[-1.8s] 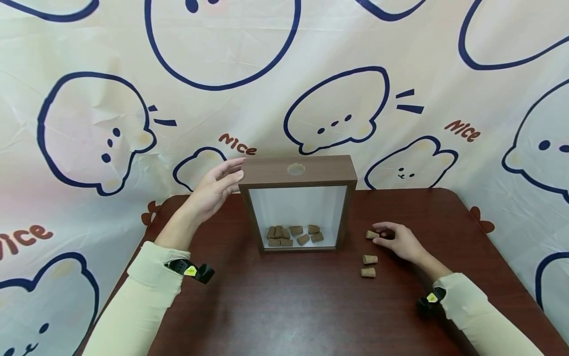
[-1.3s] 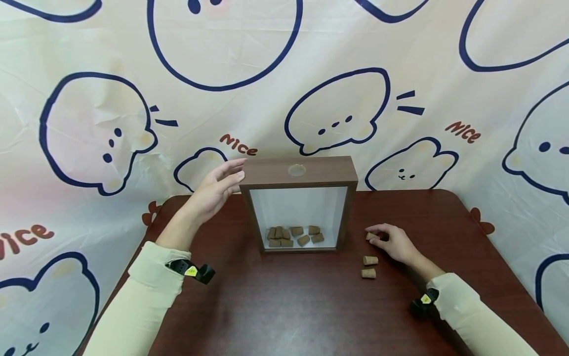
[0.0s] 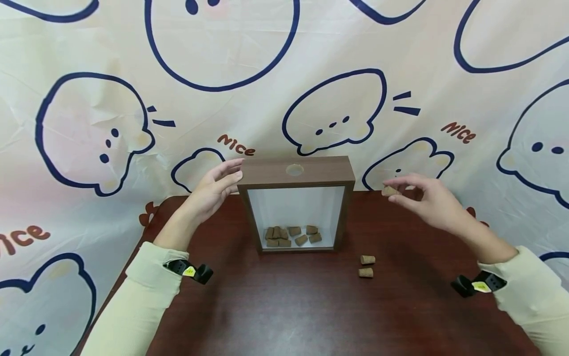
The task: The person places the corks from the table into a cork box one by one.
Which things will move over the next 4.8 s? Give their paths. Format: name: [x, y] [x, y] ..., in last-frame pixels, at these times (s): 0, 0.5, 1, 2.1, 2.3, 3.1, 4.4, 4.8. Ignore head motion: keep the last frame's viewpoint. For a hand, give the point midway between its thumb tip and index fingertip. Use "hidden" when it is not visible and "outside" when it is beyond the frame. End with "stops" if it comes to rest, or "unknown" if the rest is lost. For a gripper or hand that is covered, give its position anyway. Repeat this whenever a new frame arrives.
brown cork: [389, 191] [364, 162] [326, 157] hidden hidden hidden hidden hidden
right hand: [381, 192] [355, 163] [319, 158] [310, 164] [335, 167] [395, 227] [363, 255] [360, 257]

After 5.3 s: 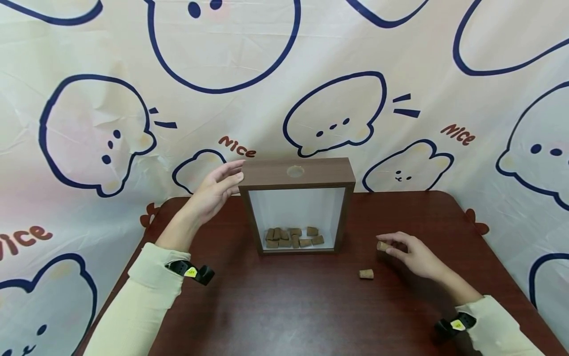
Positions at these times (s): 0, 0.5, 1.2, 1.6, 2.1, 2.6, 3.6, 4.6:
brown cork: [382, 246] [392, 226] [387, 168] [368, 155] [330, 158] [300, 159] hidden hidden
right hand: [376, 243] [384, 224] [379, 167] [359, 155] [322, 159] [293, 162] [333, 174] [382, 242]

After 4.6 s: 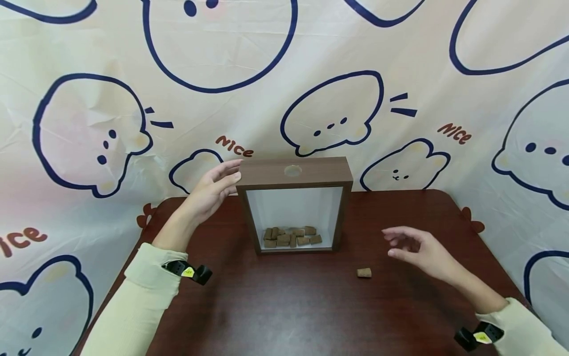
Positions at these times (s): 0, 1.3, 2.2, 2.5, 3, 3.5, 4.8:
brown cork: [364, 273] [364, 272] [372, 259] [379, 248] [384, 228] [383, 218] [345, 158]
right hand: [380, 241] [358, 271] [366, 259] [371, 246] [380, 227] [378, 214] [331, 158]

